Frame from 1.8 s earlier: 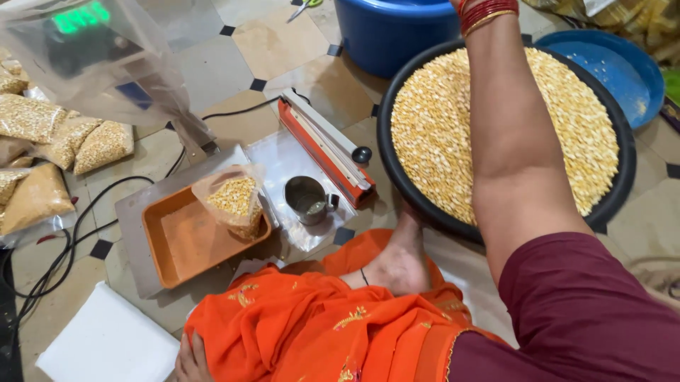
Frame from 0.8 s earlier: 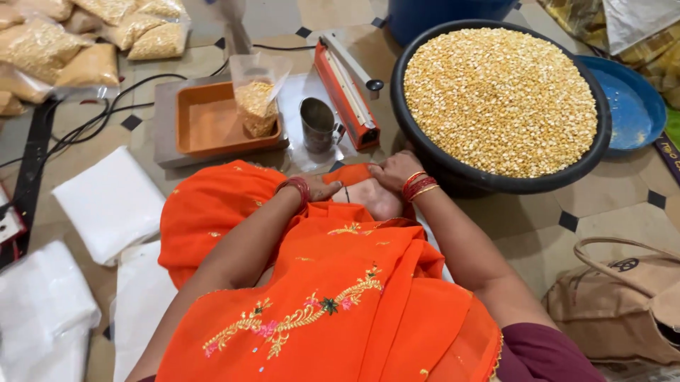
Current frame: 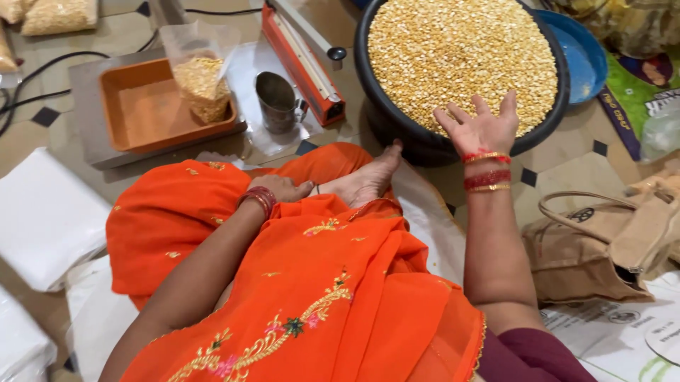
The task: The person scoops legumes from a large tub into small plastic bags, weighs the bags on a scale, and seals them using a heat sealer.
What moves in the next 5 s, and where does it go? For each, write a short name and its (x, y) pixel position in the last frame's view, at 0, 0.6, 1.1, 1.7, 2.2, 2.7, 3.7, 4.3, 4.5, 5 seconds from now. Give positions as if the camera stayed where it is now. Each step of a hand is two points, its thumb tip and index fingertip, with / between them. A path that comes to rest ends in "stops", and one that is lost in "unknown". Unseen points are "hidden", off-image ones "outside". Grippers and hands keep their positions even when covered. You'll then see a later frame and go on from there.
handful of yellow legumes: hidden (481, 59) (437, 34) (231, 50) hidden hidden hidden hidden hidden hidden
handful of yellow legumes: hidden hidden hidden hidden hidden hidden (531, 81) (497, 55) (439, 31) (259, 57)
left hand: (311, 184)/(288, 198) (313, 185)/(295, 197) (319, 192)/(304, 204) (327, 192)/(322, 193) (328, 192)/(323, 191) (325, 180)/(320, 184) (319, 180)/(316, 186) (319, 183)/(315, 186) (321, 183)/(316, 185) (328, 190)/(325, 188)
right hand: (509, 92)/(471, 95) (505, 47)/(496, 30) (455, 15)/outside (241, 12)/(219, 17) (298, 11)/(285, 0) (576, 95)/(529, 97) (555, 79)/(549, 57) (518, 51)/(511, 24) (455, 21)/outside (271, 33)/(246, 21)

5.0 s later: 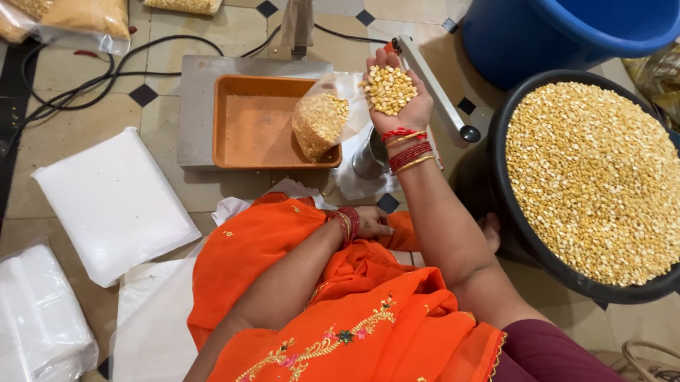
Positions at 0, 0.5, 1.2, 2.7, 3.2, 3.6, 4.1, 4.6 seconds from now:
steel mug: (371, 156) (371, 156) (371, 156) (371, 156) (371, 156) (371, 156) (358, 153) (360, 171)
handful of yellow legumes: (389, 89) (376, 85) (383, 87) hidden hidden hidden hidden hidden
left hand: (393, 231)/(385, 225) (395, 234)/(386, 229) (395, 236)/(389, 230) (377, 222)/(371, 226) (374, 221)/(368, 226) (380, 223)/(374, 226) (383, 222)/(376, 228) (355, 198)/(348, 176)
right hand: (412, 71)/(395, 52) (398, 62)/(378, 51) (403, 60)/(391, 52) (621, 185)/(618, 170) (499, 196)/(474, 193) (513, 145)/(488, 131) (377, 177)/(387, 163) (392, 187)/(392, 176)

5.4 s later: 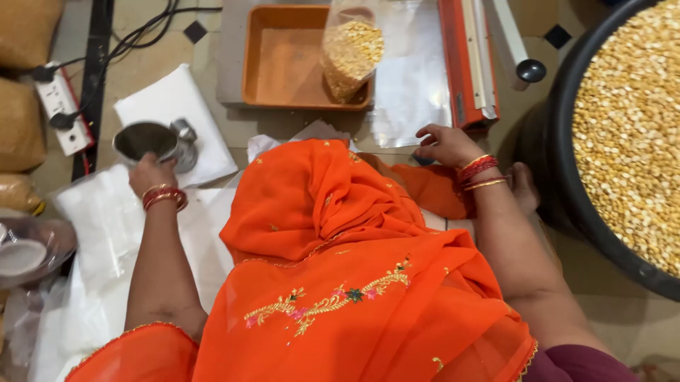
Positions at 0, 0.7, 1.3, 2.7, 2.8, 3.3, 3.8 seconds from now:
clear plastic bag of split legumes: (352, 53) (352, 53) (352, 53) (352, 53) (352, 53) (352, 53) (374, 49)
steel mug: (155, 145) (196, 153) stops
left hand: (174, 159)/(158, 159) (342, 116)/(335, 89) (394, 163)/(391, 153) (395, 167)/(391, 161) (398, 165)/(394, 158) (399, 97)/(392, 65) (385, 1)/(363, 15)
right hand: (419, 153)/(420, 137) (459, 143)/(464, 144) (568, 203)/(577, 196) outside outside (423, 127)/(423, 120) (432, 119)/(432, 113)

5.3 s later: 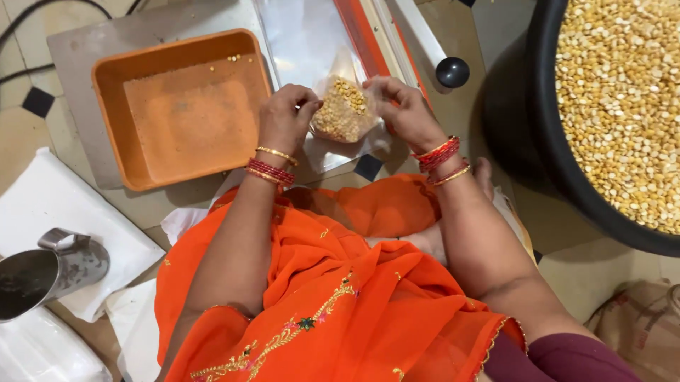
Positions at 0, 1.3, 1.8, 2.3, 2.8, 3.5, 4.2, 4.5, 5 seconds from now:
clear plastic bag of split legumes: (342, 108) (340, 110) (349, 94) (355, 87) (353, 85) (356, 83) stops
orange heat sealer with lever: (385, 40) (385, 40) (385, 40) (385, 40) (385, 40) (385, 40) (380, 57) stops
left hand: (317, 102)/(310, 94) (286, 65)/(294, 73) (367, 150)/(373, 131) (352, 158)/(351, 144) (347, 156)/(347, 136) (348, 156)/(349, 132) stops
right hand: (376, 98)/(370, 87) (365, 102)/(365, 102) (395, 81)/(403, 88) (424, 78)/(420, 88) (423, 88)/(426, 92) (445, 62)/(444, 46) (432, 66)/(434, 68) stops

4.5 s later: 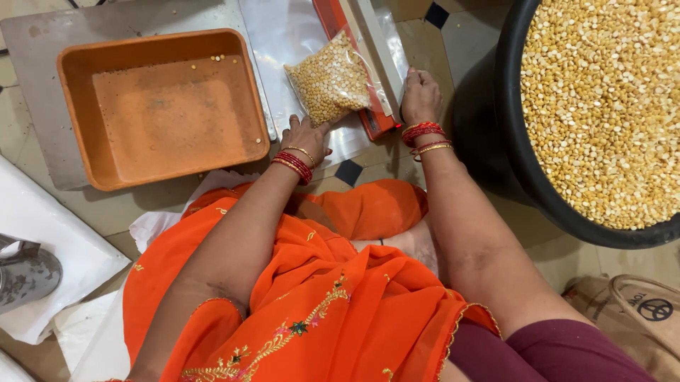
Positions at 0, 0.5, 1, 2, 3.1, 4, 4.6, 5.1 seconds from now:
clear plastic bag of split legumes: (333, 79) (331, 78) (332, 77) (333, 89) (340, 111) (323, 121) (307, 218) hidden
orange heat sealer with lever: (367, 55) (364, 53) (364, 47) (378, 44) stops
left hand: (331, 153)/(328, 127) (332, 151)/(326, 128) (332, 154)/(330, 119) (339, 168)/(332, 142) (317, 108)/(306, 85) (302, 101)/(308, 97) (276, 229)/(294, 206) unknown
right hand: (413, 68)/(412, 74) (414, 67)/(413, 76) (424, 64)/(421, 65) (348, 115)/(346, 104) (373, 102)/(368, 112) (349, 106)/(334, 94) (373, 90)/(356, 107) (348, 128)/(349, 132)

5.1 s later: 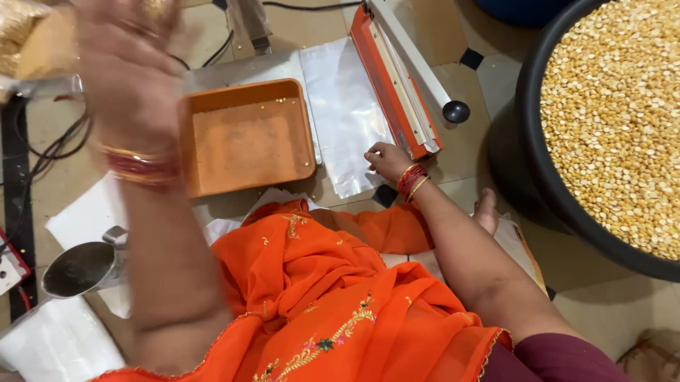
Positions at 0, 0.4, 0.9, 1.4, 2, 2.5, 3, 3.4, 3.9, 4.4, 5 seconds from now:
orange plastic tray: (248, 138) (248, 138) (250, 130) (266, 99) (324, 125) (224, 111) (218, 133) (216, 132) (206, 130) stops
right hand: (366, 153)/(368, 157) (361, 161)/(362, 163) (337, 157)/(330, 168) (371, 133)/(355, 133) (361, 137)/(347, 138) (361, 131)/(346, 146) (366, 136)/(352, 146) (358, 153)/(346, 144) (348, 148)/(338, 141) (334, 152)/(330, 151) (342, 147)/(340, 144)

